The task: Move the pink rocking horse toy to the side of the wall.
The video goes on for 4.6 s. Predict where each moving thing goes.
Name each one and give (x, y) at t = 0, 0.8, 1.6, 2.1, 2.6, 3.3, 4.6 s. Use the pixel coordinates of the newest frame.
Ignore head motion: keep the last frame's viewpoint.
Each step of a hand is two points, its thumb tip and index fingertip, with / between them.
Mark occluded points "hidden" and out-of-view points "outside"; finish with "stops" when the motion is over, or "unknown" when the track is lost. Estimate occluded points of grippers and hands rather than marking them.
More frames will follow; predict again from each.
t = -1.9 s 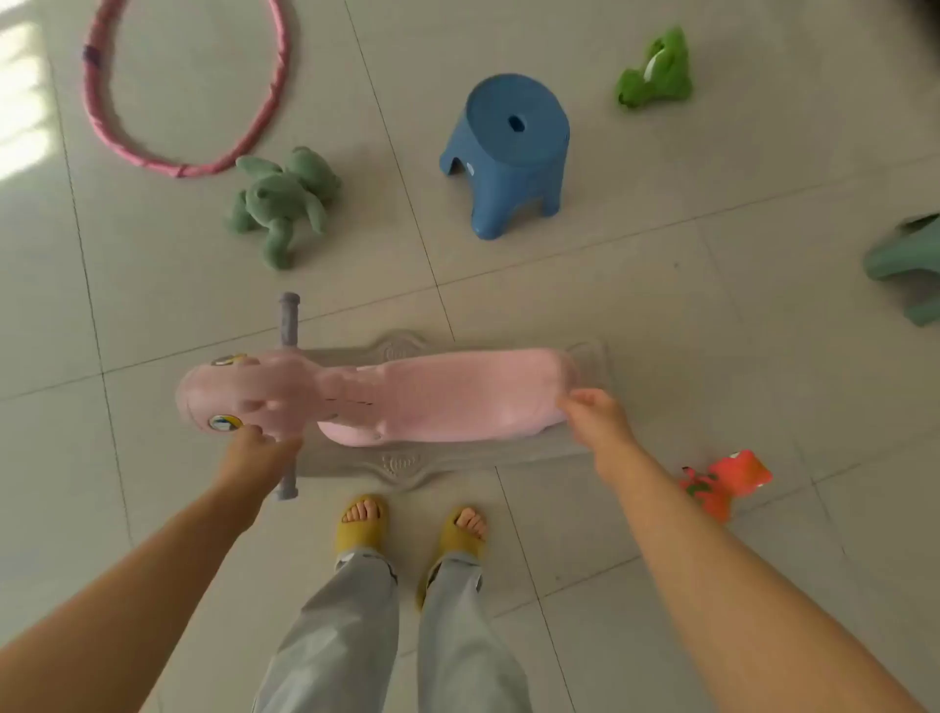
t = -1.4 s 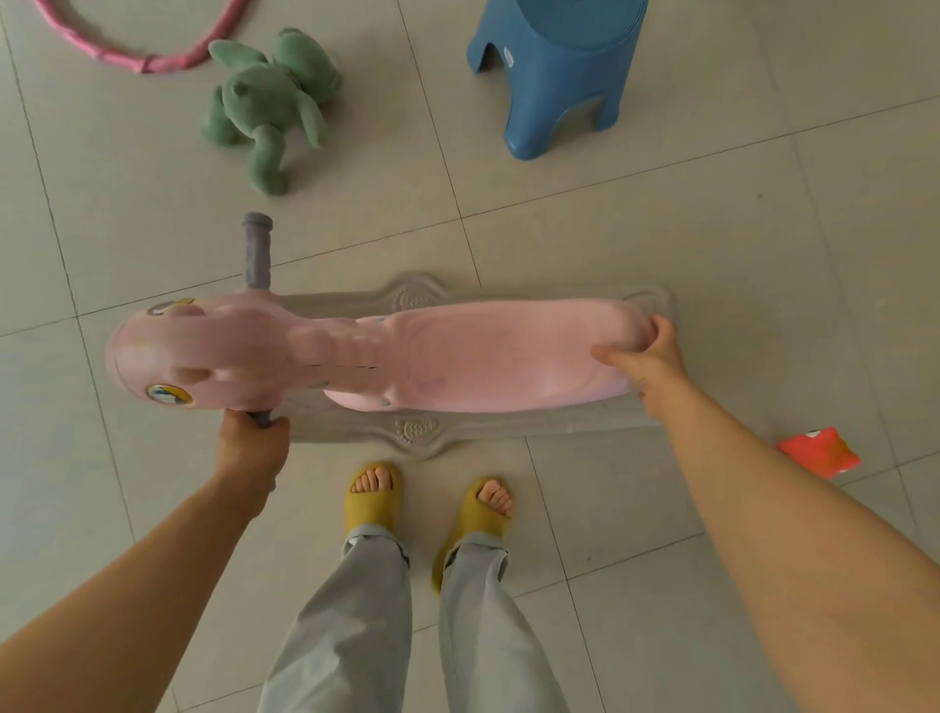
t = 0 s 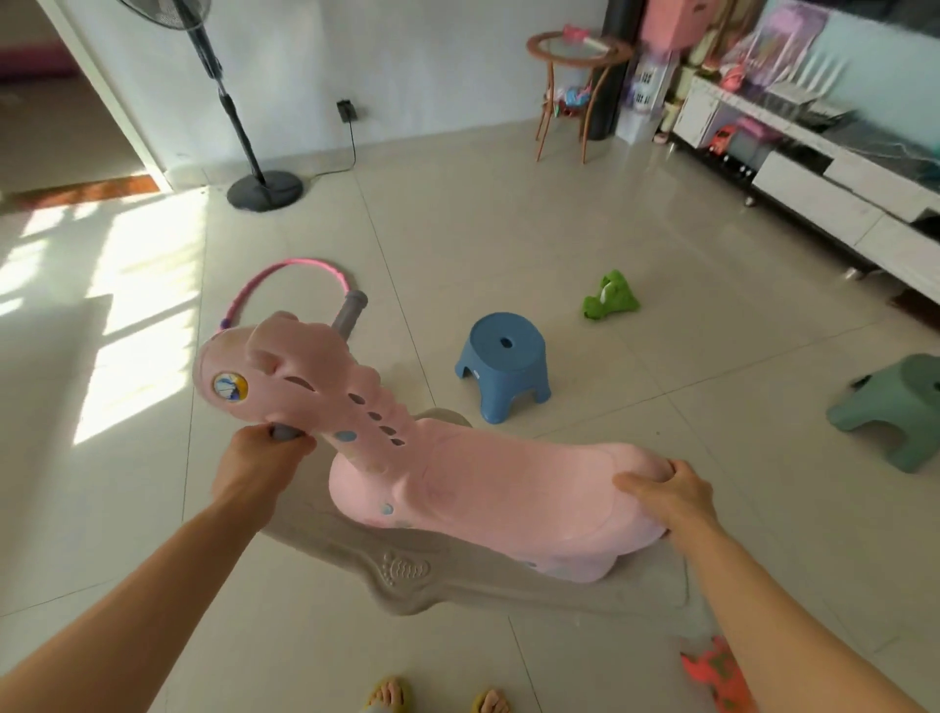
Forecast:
pink rocking horse: (444, 476) (381, 307) (385, 171) (376, 120) (408, 88) (453, 57) (467, 76)
left hand: (313, 437)/(307, 450) (279, 268)/(275, 272) (312, 138)/(308, 138) (317, 90)/(313, 90) (362, 55)/(359, 57) (417, 38)/(414, 36) (440, 62)/(440, 60)
right hand: (614, 483)/(655, 468) (509, 297)/(550, 295) (470, 159)/(500, 164) (455, 111)/(478, 114) (475, 83)/(495, 89) (505, 48)/(522, 52) (501, 63)/(508, 67)

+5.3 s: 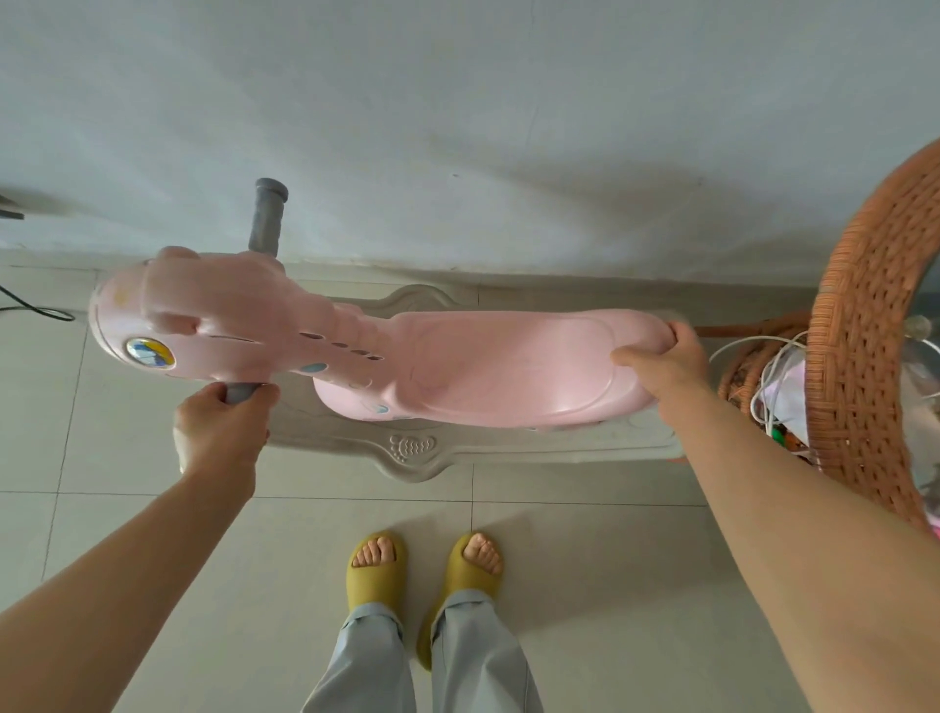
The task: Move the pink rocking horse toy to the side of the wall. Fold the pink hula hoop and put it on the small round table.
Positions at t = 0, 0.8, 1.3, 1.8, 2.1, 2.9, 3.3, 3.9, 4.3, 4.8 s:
pink rocking horse: (423, 368) (472, 361) (476, 365) (473, 378) (473, 378) (473, 378) (473, 378) hidden hidden hidden
left hand: (274, 390)/(260, 407) (360, 388)/(356, 397) (363, 399)/(348, 390) (195, 435)/(198, 392) outside unknown
right hand: (611, 353)/(649, 326) (662, 340)/(706, 315) (683, 372)/(723, 333) (704, 549)/(754, 464) outside unknown

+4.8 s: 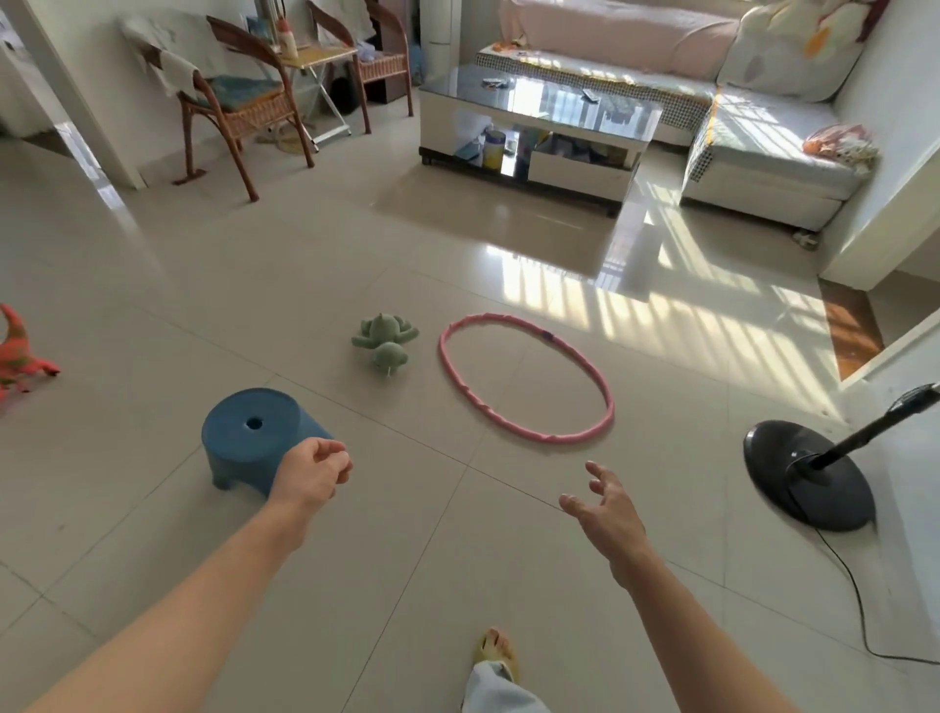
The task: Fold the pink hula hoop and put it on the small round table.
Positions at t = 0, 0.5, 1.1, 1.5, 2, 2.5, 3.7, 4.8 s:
pink hula hoop: (526, 378) (526, 378) (526, 378) (526, 378) (526, 378) (518, 377) (552, 256) (491, 147)
left hand: (342, 454)/(346, 448) (418, 331)/(421, 329) (454, 266)/(455, 265) (470, 317)/(470, 317) (475, 385)/(476, 383) (467, 393)/(467, 393) (527, 169)/(534, 164) (518, 32)/(513, 49)
right hand: (560, 497)/(583, 460) (565, 343)/(575, 330) (547, 288)/(556, 287) (524, 346)/(531, 348) (516, 412)/(519, 413) (510, 432)/(510, 432) (568, 126)/(579, 132) (551, 189)/(540, 169)

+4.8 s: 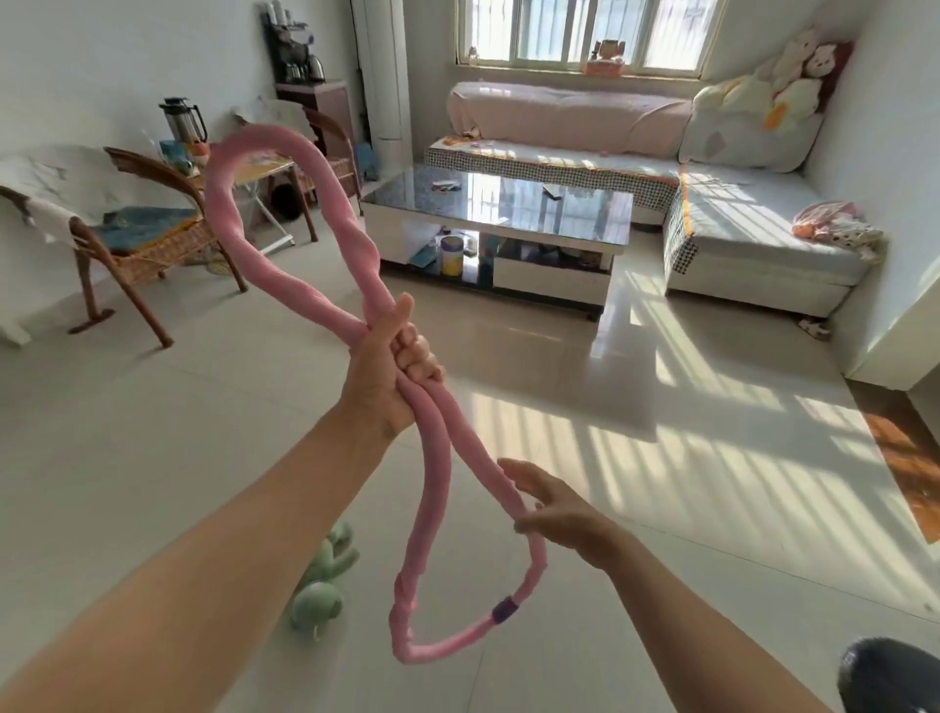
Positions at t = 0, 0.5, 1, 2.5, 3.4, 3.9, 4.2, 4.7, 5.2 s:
pink hula hoop: (411, 394) (352, 446) (418, 482) (438, 520) (442, 494) (411, 480) (447, 522) (383, 516) (396, 515)
left hand: (410, 291)/(399, 342) (283, 319)/(289, 366) (250, 362)/(248, 387) (410, 353)/(390, 373) (483, 430)/(477, 460) (368, 369)/(379, 389) (314, 419)/(308, 433) (339, 417)/(326, 423) (405, 400)/(410, 400)
right hand: (517, 529)/(494, 469) (518, 541)/(535, 544) (510, 459)/(543, 455) (499, 472)/(518, 488) (531, 355)/(500, 373) (518, 525)/(531, 543) (552, 451)/(572, 456) (472, 465)/(498, 479) (388, 422)/(402, 400)

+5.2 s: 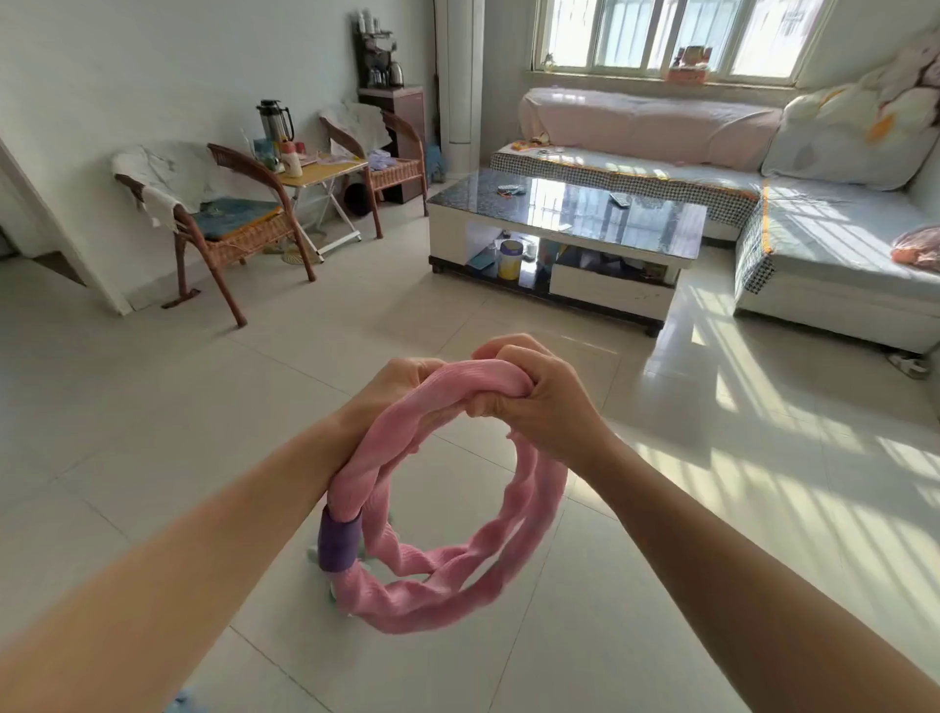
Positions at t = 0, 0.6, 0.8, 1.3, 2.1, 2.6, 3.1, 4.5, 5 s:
pink hula hoop: (448, 500) (490, 506) (522, 465) (537, 440) outside hidden hidden hidden hidden
left hand: (476, 386)/(478, 388) (538, 370)/(519, 368) (429, 373)/(458, 390) (397, 398)/(460, 432) outside/(729, 699) unknown
right hand: (459, 405)/(473, 386) (529, 396)/(514, 375) (582, 386)/(587, 360) (634, 448)/(632, 428) outside unknown

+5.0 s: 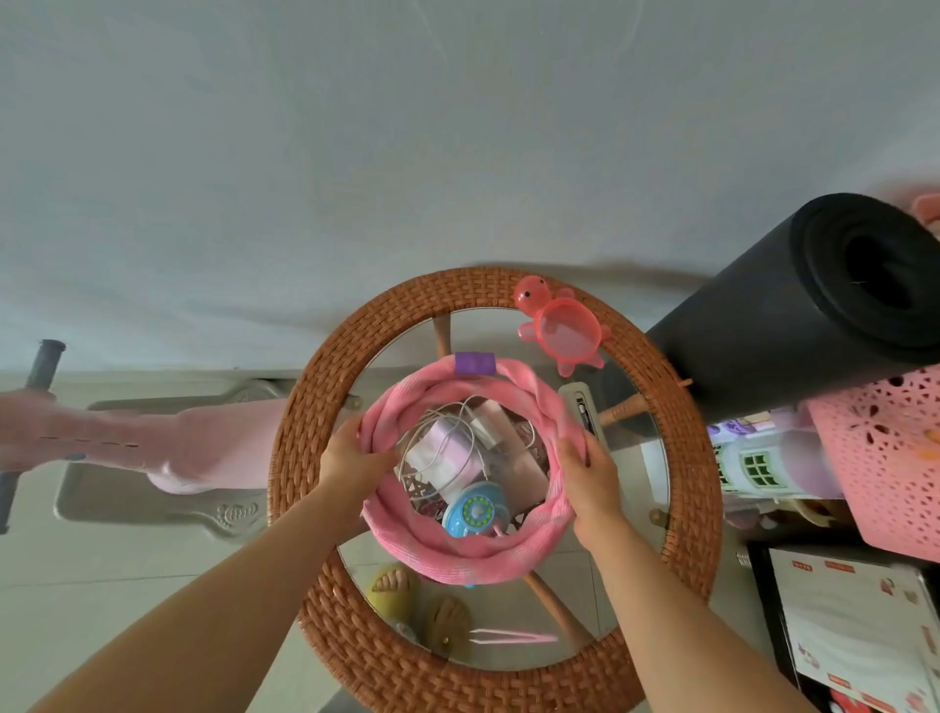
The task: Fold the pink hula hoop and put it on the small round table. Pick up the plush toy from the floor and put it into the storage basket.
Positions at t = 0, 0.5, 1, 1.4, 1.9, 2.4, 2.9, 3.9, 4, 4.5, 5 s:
left hand: (398, 449)/(387, 426) (350, 427)/(343, 403) (251, 433)/(250, 394) (53, 539)/(66, 482) outside unknown
right hand: (555, 441)/(555, 424) (603, 440)/(616, 419) (667, 451)/(669, 413) (558, 438)/(544, 409) outside unknown

